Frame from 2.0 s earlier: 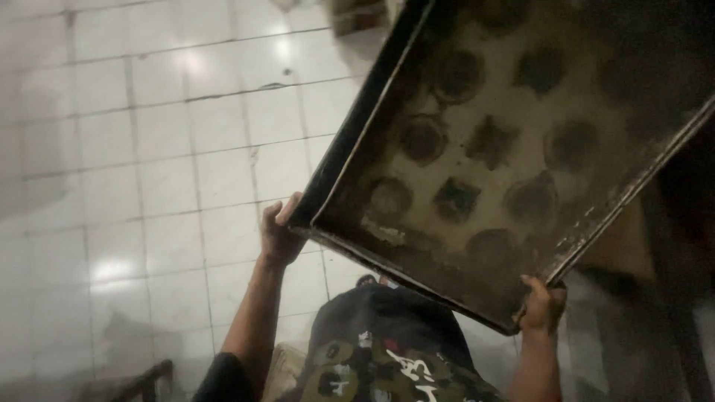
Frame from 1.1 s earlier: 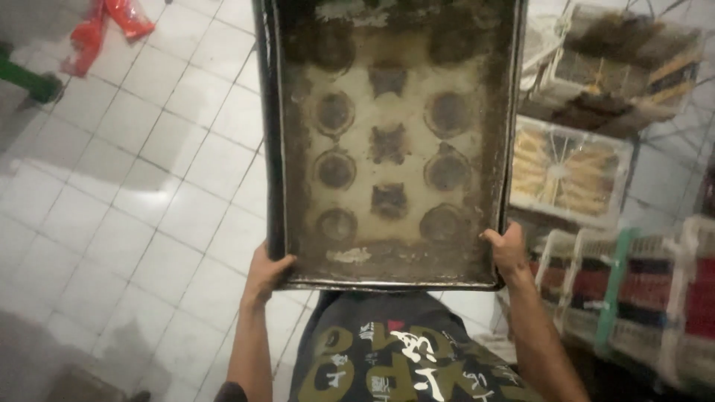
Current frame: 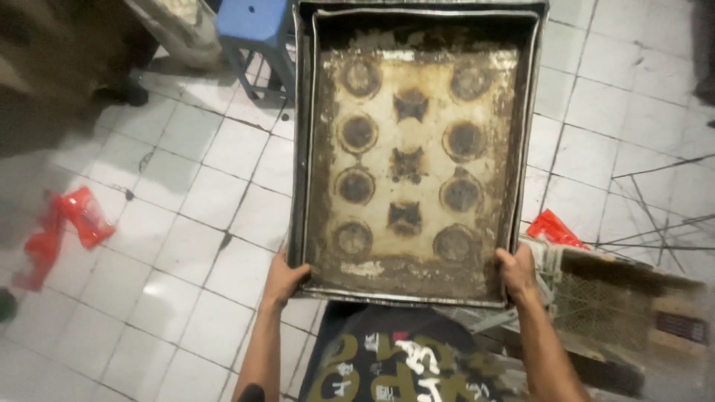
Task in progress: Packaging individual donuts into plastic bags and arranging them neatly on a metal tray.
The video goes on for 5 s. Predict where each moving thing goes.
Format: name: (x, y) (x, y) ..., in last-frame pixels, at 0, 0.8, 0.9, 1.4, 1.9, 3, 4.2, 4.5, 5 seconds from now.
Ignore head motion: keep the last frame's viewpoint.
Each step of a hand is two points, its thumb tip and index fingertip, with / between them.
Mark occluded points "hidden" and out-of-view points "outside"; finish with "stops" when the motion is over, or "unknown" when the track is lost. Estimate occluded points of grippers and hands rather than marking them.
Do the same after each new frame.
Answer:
stack of worn metal baking trays: (410, 159) (400, 174) (403, 176) (396, 195) (398, 180) (399, 168) (396, 191) (340, 238) (373, 213)
left hand: (311, 269)/(305, 257) (309, 265)/(302, 249) (310, 266)/(301, 251) (316, 272)/(301, 246) (314, 263)/(292, 231) (319, 264)/(295, 225) (196, 229)/(148, 190) (182, 194)/(137, 171) (211, 234)/(187, 209)
right hand: (490, 261)/(497, 243) (491, 252)/(493, 246) (494, 253)/(497, 246) (485, 255)/(501, 241) (498, 251)/(517, 244) (497, 245)/(521, 245) (445, 273)/(485, 252) (273, 284)/(301, 279) (319, 306)/(340, 305)

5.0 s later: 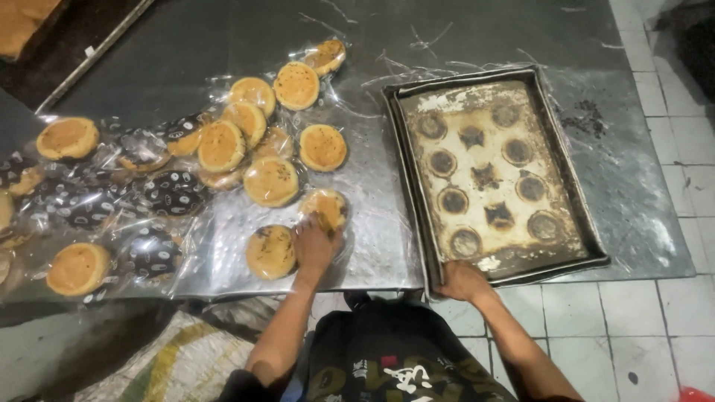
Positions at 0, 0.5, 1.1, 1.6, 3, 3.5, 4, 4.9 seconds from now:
chocolate-topped donut in a plastic bag: (323, 210) (327, 216) (353, 251) (338, 254) (365, 297) (382, 306) (285, 216) (358, 255)
left hand: (342, 231)/(315, 216) (351, 235)/(323, 200) (346, 245)/(350, 221) (308, 214)/(326, 212) (387, 291)/(380, 282) (386, 298)/(381, 291) (305, 225)/(299, 226) (335, 268)/(329, 261)
right hand: (434, 289)/(449, 288) (446, 298)/(458, 294) (374, 252)/(373, 238) (363, 260)/(364, 232) (399, 285)/(400, 279) (390, 310)/(395, 299) (398, 262)/(401, 211) (381, 261)/(384, 257)

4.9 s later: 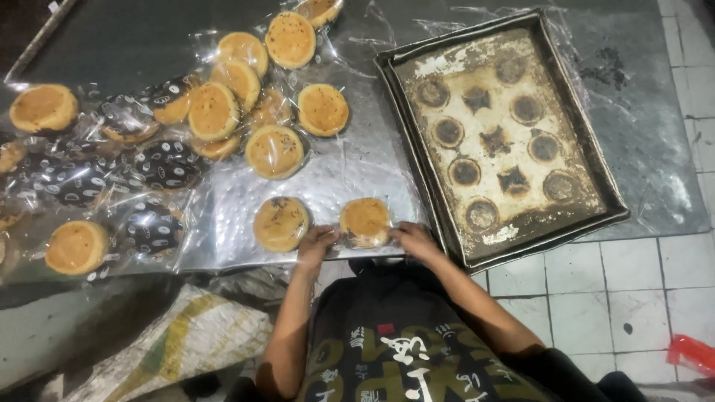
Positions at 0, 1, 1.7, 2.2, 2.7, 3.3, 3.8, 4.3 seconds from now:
chocolate-topped donut in a plastic bag: (365, 221) (448, 100) (402, 79) stops
chocolate-topped speckled donut in a plastic bag: (281, 223) (281, 223) (289, 227) (325, 192) (348, 200) (318, 185) (318, 202) (323, 206)
left hand: (340, 234)/(334, 228) (396, 192)/(393, 181) (278, 233)/(265, 240) (319, 195)/(304, 174) (308, 171)/(307, 151) (319, 208)/(312, 187) (293, 172)/(297, 171) (300, 173)/(308, 174)
right hand: (388, 226)/(390, 222) (445, 107)/(469, 86) (418, 66)/(446, 51) (357, 196)/(359, 174) (360, 184)/(354, 181) (372, 159)/(365, 158) (327, 214)/(325, 170) (364, 174)/(357, 191)

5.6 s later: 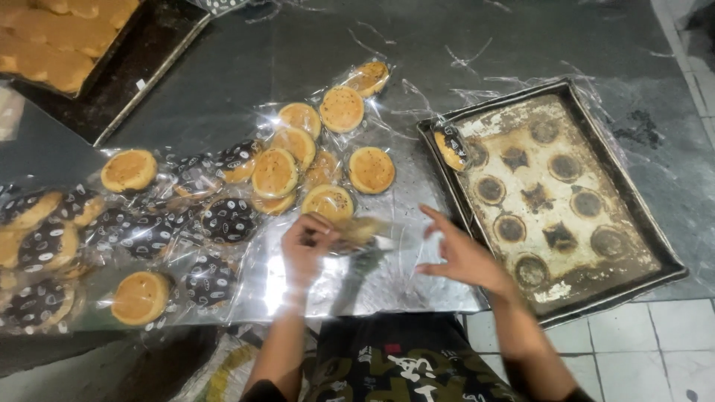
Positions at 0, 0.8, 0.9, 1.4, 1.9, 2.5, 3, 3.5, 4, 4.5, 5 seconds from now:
chocolate-topped speckled donut in a plastic bag: (357, 233) (378, 205) (380, 219) (377, 236) (518, 171) (475, 143) stops
chocolate-topped donut in a plastic bag: (327, 205) (327, 205) (327, 205) (327, 205) (327, 205) (327, 205) (338, 215) (346, 249) (348, 247) (356, 243) (360, 256)
left hand: (338, 231)/(323, 233) (360, 218)/(350, 223) (358, 223)/(353, 225) (366, 216)/(380, 223) (444, 241)/(449, 231) (305, 248)/(289, 247) (344, 228)/(332, 227) (379, 272)/(362, 250) (336, 228)/(342, 220) (339, 217)/(348, 211) (360, 226)/(358, 228)
right hand: (425, 266)/(426, 214) (414, 212)/(409, 205) (413, 228)/(405, 213) (444, 239)/(463, 187) (519, 187)/(540, 170) (468, 202)/(468, 197) (398, 274)/(391, 259) (355, 271)/(351, 237) (372, 249)/(376, 249) (371, 261)/(371, 242) (401, 226)/(378, 230)

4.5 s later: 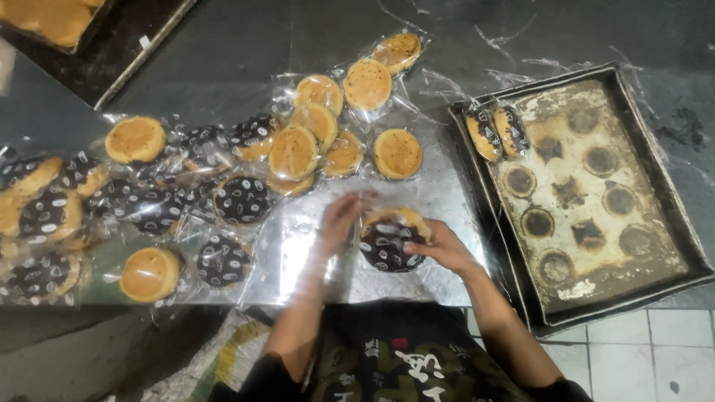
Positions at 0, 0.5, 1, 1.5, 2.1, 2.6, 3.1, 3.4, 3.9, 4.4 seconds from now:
chocolate-topped donut in a plastic bag: (394, 239) (396, 253) (400, 274) (392, 271) (396, 269) (403, 269) (325, 179) (401, 245) (402, 229) (377, 235)
left hand: (370, 207)/(379, 200) (390, 216)/(387, 218) (396, 261)/(395, 254) (394, 271)/(392, 262) (401, 269)/(398, 260) (402, 256)/(401, 248) (313, 201)/(305, 195) (353, 201)/(347, 200) (381, 213)/(377, 210) (334, 210)/(329, 209)
right hand: (399, 253)/(398, 233) (435, 219)/(407, 220) (403, 263)/(400, 262) (392, 272)/(393, 267) (404, 269)/(404, 266) (408, 262)/(400, 257) (449, 253)/(466, 209) (479, 251)/(470, 214) (439, 273)/(464, 174) (479, 283)/(474, 275)

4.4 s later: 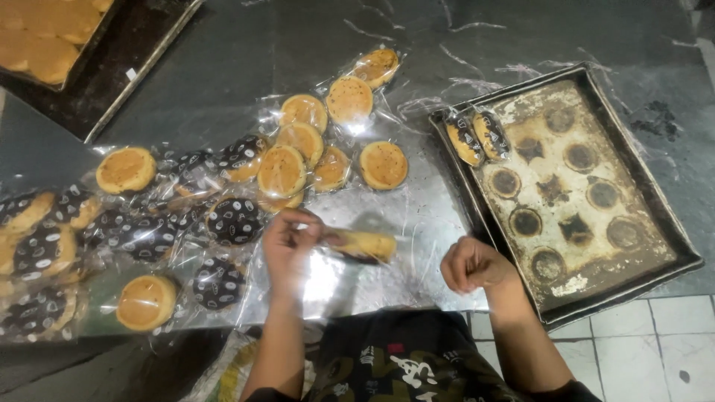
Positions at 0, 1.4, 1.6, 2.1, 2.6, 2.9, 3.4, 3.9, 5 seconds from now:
chocolate-topped donut in a plastic bag: (363, 247) (392, 206) (413, 245) (540, 133) (521, 135) stops
chocolate-topped donut in a plastic bag: (383, 164) (383, 164) (383, 164) (383, 164) (375, 168) (385, 195) (403, 217) (372, 212) (408, 239)
left hand: (320, 226)/(316, 224) (360, 216)/(359, 210) (379, 237)/(378, 229) (385, 206)/(388, 205) (365, 162)/(359, 177) (375, 193)/(372, 198) (364, 207)/(365, 198) (380, 237)/(368, 205) (358, 200)/(372, 204)
right hand: (471, 286)/(466, 279) (425, 217)/(416, 200) (431, 280)/(413, 241) (502, 177)/(522, 152) (523, 175)/(541, 122) (472, 210)/(490, 183) (416, 221)/(421, 202) (408, 216)/(404, 203) (447, 214)/(426, 222)

